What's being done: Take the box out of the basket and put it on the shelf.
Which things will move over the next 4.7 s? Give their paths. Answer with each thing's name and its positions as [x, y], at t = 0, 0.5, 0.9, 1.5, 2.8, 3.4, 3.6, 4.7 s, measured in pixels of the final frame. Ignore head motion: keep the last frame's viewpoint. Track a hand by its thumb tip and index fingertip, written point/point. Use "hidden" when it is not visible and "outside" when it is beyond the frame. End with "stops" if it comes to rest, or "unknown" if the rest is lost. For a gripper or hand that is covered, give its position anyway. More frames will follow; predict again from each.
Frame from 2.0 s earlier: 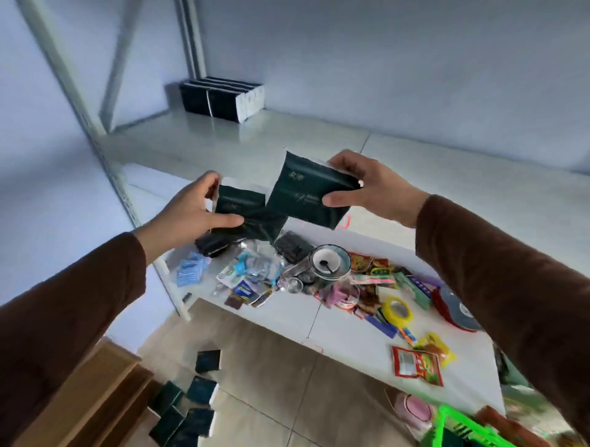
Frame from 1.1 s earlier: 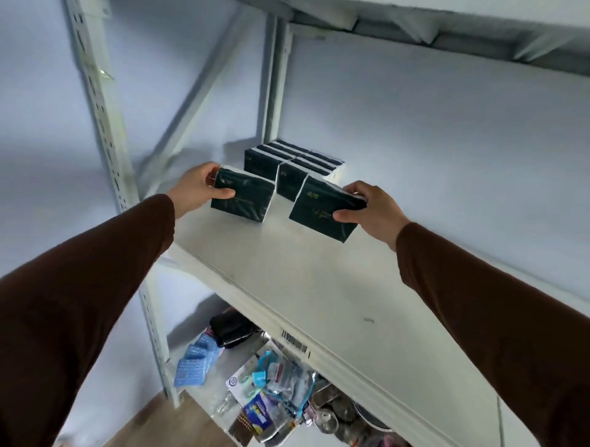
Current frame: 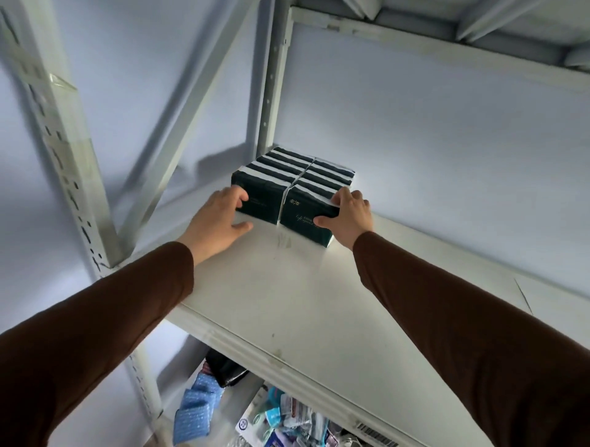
dark green tissue pack: hidden hidden hidden hidden outside outside outside [356, 370]
dark green tissue pack: hidden hidden hidden hidden outside outside outside [569, 429]
left hand: [252, 224]/[246, 200] [279, 255]/[279, 237] [426, 354]/[425, 331] outside outside outside outside [305, 352]/[304, 305]
right hand: [317, 218]/[334, 202] [322, 233]/[340, 204] [507, 371]/[502, 341] outside outside outside outside [521, 373]/[510, 324]

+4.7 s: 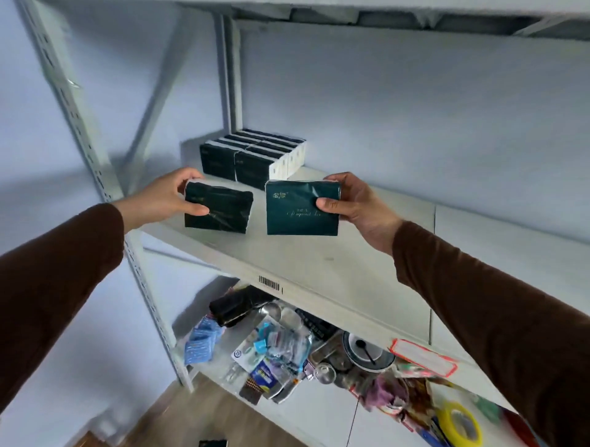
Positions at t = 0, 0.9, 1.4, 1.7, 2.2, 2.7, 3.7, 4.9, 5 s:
dark green tissue pack: [219, 206] [213, 169] [209, 165] [201, 165] stops
dark green tissue pack: [302, 208] [248, 177] [240, 174] stops
left hand: [209, 214]/[208, 190] [199, 167]/[199, 148] [203, 176]/[202, 151] [214, 188]/[216, 176] [268, 212]/[271, 197] [504, 407]/[508, 381] outside outside outside
right hand: [316, 206]/[324, 187] [253, 180]/[264, 165] [247, 177]/[258, 163] [249, 179]/[256, 163] [296, 209]/[302, 190] [585, 443]/[582, 416] outside outside outside

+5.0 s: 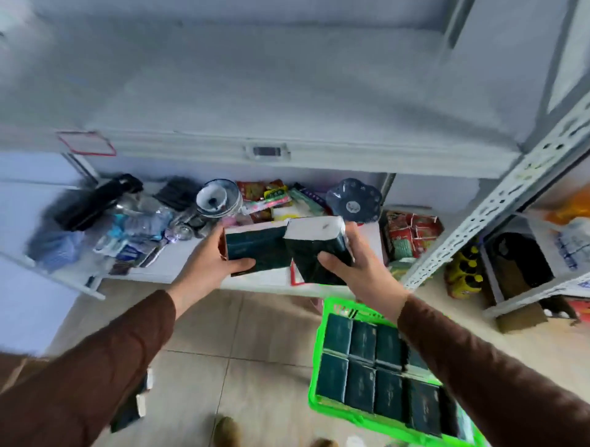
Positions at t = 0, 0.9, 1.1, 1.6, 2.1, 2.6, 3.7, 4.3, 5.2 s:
dark green tissue pack: [258, 247] outside outside outside outside outside stops
dark green tissue pack: [318, 250] outside outside outside outside outside outside stops
left hand: [258, 261]/[242, 229] outside outside outside outside outside outside [164, 157]/[175, 126] [399, 324]/[406, 311]
right hand: [323, 255]/[330, 235] outside outside outside outside outside [13, 1]/outside [228, 153]/[232, 132] [428, 390]/[434, 383]

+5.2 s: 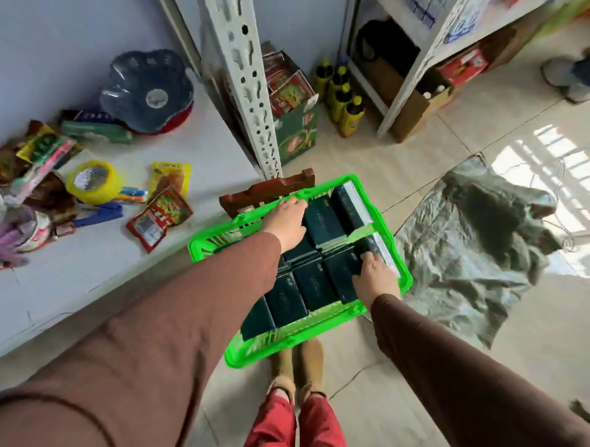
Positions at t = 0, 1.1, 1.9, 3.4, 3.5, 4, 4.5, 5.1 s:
dark green tissue pack: [323, 221] [274, 228] hidden hidden hidden hidden hidden hidden
dark green tissue pack: [344, 275] [330, 256] hidden hidden hidden hidden hidden hidden
left hand: [301, 227]/[303, 208] [268, 246]/[255, 226] unknown
right hand: [358, 274]/[363, 262] [331, 278]/[348, 259] unknown

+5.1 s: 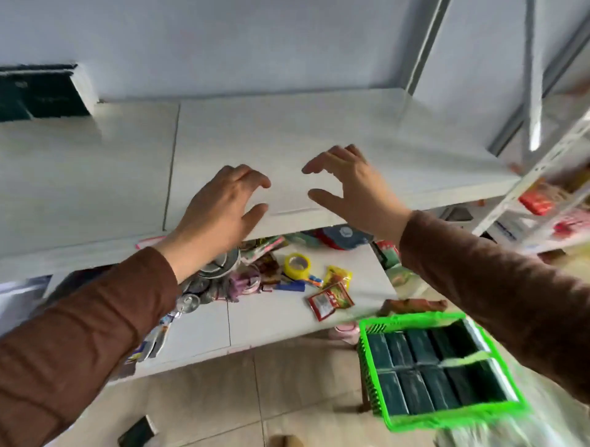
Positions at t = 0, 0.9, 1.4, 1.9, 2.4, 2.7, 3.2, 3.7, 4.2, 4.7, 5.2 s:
dark green tissue pack: [392, 393] [392, 393] [406, 423] [418, 407] [372, 342] [237, 298] [114, 214] [159, 183] [51, 147] [30, 122] [25, 122]
dark green tissue pack: [416, 390] [416, 390] [424, 414] [437, 395] [380, 284] [260, 196] [136, 121] [166, 115] [159, 100] [138, 110] [131, 121]
left hand: [265, 205]/[267, 186] [429, 401]/[426, 378] [397, 425]/[396, 395] [415, 416]/[404, 395] [375, 352]/[352, 317] [227, 327]/[201, 287] [47, 222]/[57, 190] [140, 180]/[133, 173] [18, 149]/[18, 127] outside [19, 157]/[13, 138]
right hand: [312, 191]/[308, 172] [480, 409]/[476, 395] [437, 424]/[439, 414] [448, 410]/[456, 405] [433, 307]/[430, 279] [305, 225]/[311, 195] [125, 125]/[134, 104] [144, 110]/[153, 96] [111, 95]/[124, 82] [83, 100]/[95, 86] [79, 111]/[89, 93]

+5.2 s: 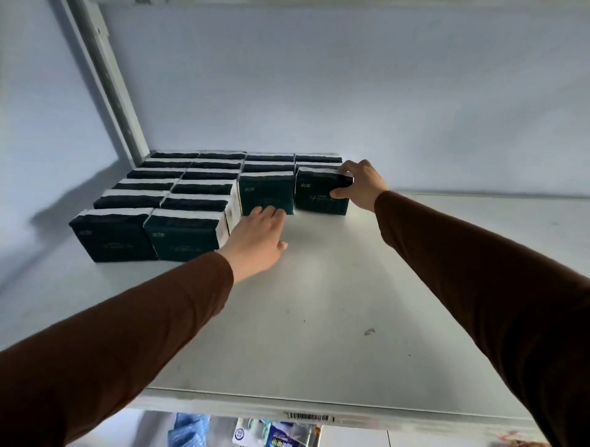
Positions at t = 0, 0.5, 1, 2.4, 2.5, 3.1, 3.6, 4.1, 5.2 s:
dark green tissue pack: [323, 191] [314, 192] [296, 187] stops
dark green tissue pack: outside outside outside outside outside outside outside outside [265, 205]
dark green tissue pack: outside outside outside outside outside outside outside outside [351, 190]
left hand: [286, 239]/[281, 218] [287, 244]/[284, 227] [502, 299]/[504, 265] outside outside outside outside outside [249, 213]/[254, 175]
right hand: [332, 194]/[340, 176] [333, 197]/[342, 173] [562, 296]/[563, 269] outside outside outside outside outside [371, 195]/[379, 182]

